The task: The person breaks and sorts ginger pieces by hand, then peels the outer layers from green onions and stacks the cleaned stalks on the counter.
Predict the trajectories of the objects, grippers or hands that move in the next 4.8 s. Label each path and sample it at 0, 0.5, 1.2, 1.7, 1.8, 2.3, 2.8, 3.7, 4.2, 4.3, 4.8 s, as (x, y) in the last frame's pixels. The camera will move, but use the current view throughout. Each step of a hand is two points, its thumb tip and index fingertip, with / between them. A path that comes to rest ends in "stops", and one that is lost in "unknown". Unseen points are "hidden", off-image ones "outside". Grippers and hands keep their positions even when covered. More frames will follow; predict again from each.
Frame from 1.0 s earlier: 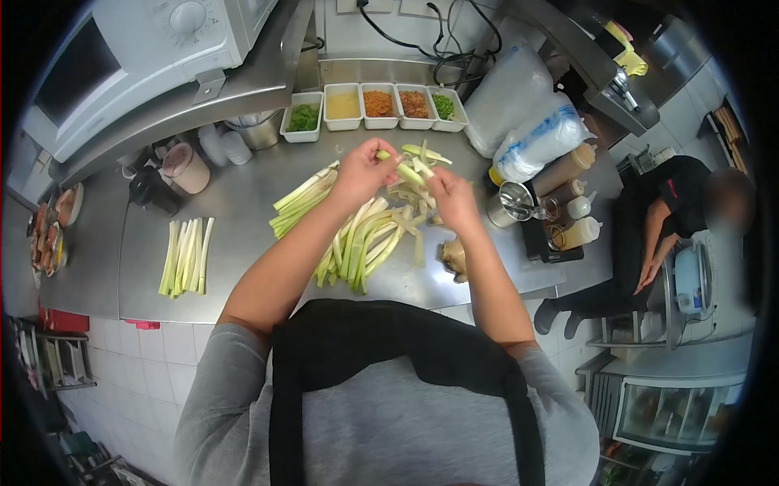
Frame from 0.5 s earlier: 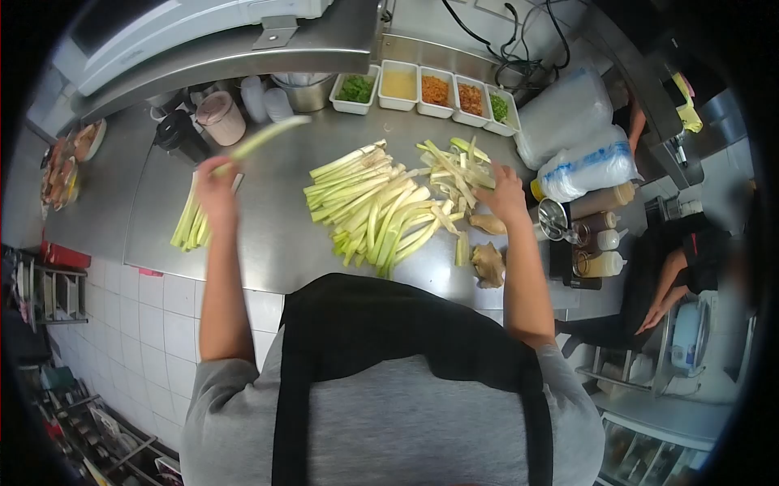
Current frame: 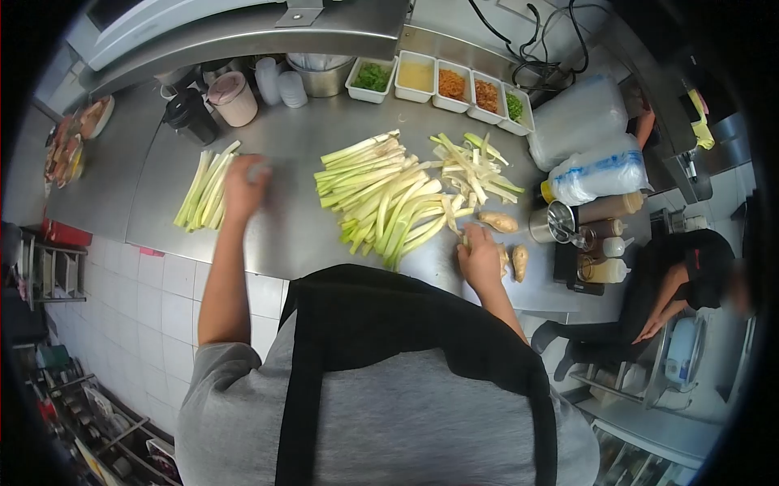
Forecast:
green onion stalk: (359, 146) (358, 144) (426, 165) (437, 169) (420, 167) (195, 181) hidden hidden hidden hidden hidden
long green onion stalk: hidden hidden hidden hidden hidden hidden (388, 165) (429, 207) (451, 189) (440, 189) (522, 150)
left hand: (261, 173)/(256, 162) (314, 150)/(315, 147) (376, 143)/(383, 150) (391, 165)/(399, 153) (364, 162)/(371, 151) (178, 204)/(170, 197) (375, 183)/(373, 161) (405, 161)/(400, 159) (467, 148)/(464, 135) (474, 150)/(471, 141) (440, 139)/(437, 133)
right hand: (460, 249)/(466, 228) (472, 202)/(474, 194) (480, 186)/(485, 156) (470, 184)/(470, 170) (462, 182)/(462, 173) (398, 192)/(386, 184) (419, 172)/(414, 153) (423, 175)/(415, 176) (475, 139)/(476, 136) (484, 136)/(486, 136) (585, 163)/(580, 154)

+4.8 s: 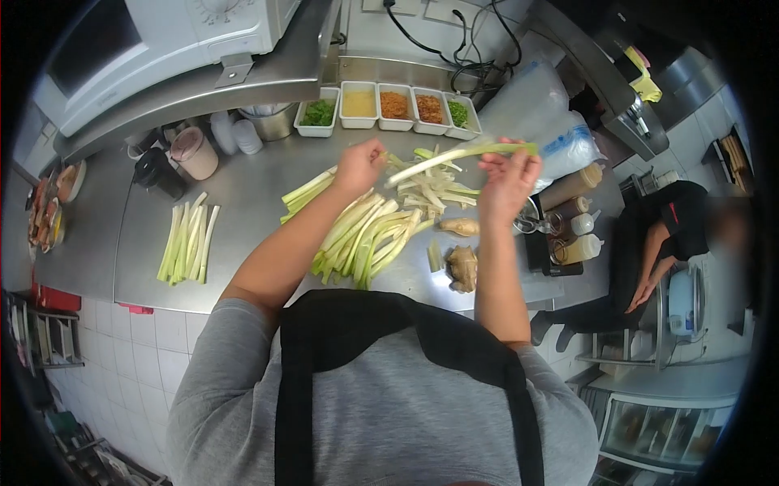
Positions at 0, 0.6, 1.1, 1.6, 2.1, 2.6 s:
long green onion stalk: (460, 153) (477, 150) (524, 177) (466, 160) (450, 162) (455, 174)
thin translucent onion peel: hidden hidden (365, 152) (439, 167) hidden hidden
left hand: (386, 160)/(383, 155) (461, 157)/(461, 150) (372, 138)/(373, 138) (443, 166)/(440, 153) (453, 173)/(445, 167) (454, 170)/(448, 166)
right hand: (523, 150)/(517, 143) (527, 148)/(521, 143) (565, 186)/(558, 182) (523, 138)/(518, 132) (473, 139)/(474, 137) (468, 148)/(463, 149)

